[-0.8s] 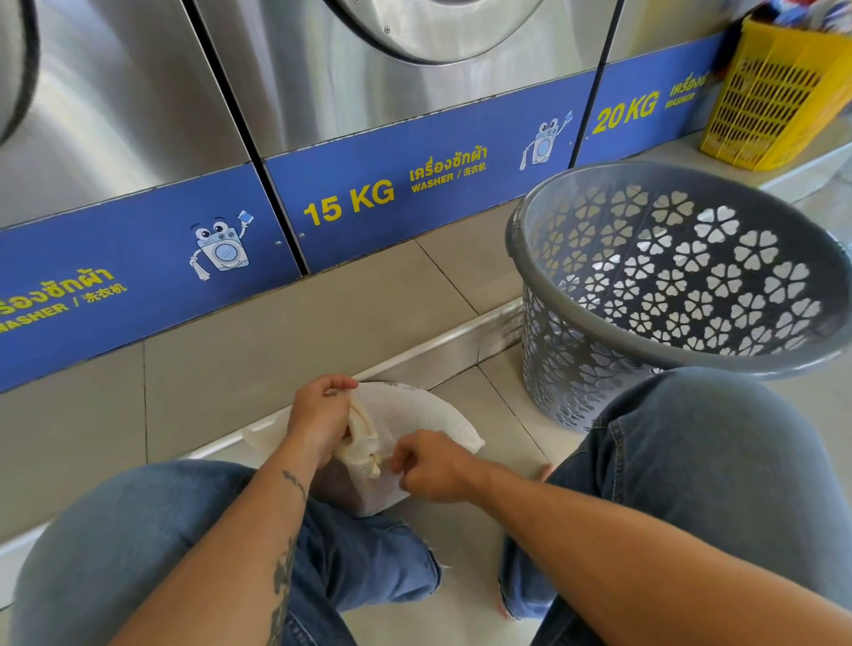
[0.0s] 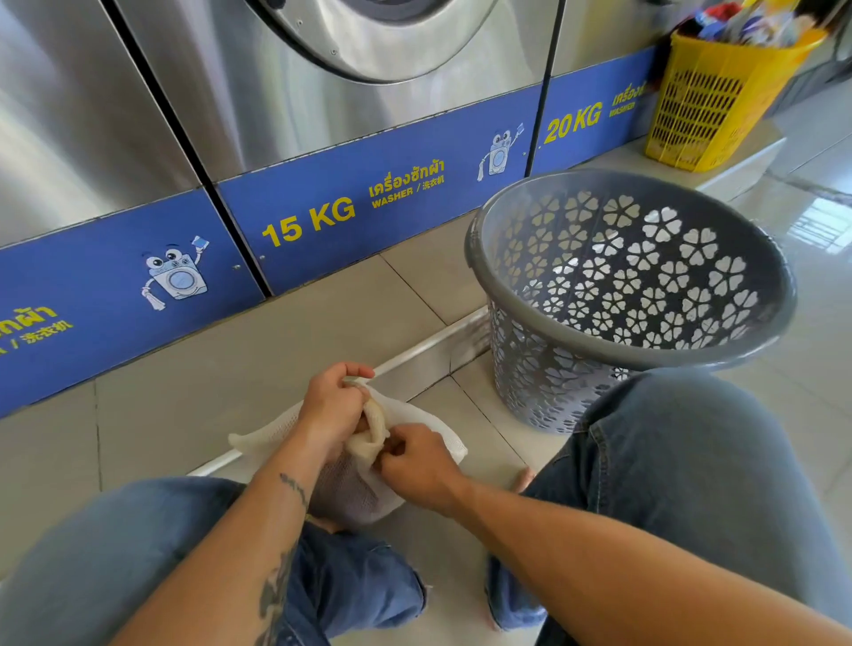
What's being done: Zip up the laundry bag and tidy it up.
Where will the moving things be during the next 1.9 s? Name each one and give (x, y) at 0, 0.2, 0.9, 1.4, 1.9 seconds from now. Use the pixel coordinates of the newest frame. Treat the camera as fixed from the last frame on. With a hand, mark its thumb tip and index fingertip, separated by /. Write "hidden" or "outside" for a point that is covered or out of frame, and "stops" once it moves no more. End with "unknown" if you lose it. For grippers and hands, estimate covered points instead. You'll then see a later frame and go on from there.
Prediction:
white mesh laundry bag: (362, 453) (381, 437) (386, 460) (390, 455) (270, 355)
left hand: (357, 396)/(374, 379) (373, 375)/(392, 361) (329, 431)/(291, 430) (360, 447)/(340, 411) (194, 359)/(162, 299)
right hand: (380, 461)/(379, 466) (398, 458)/(409, 456) (420, 429)/(442, 388) (410, 433)/(432, 387) (310, 321)/(329, 268)

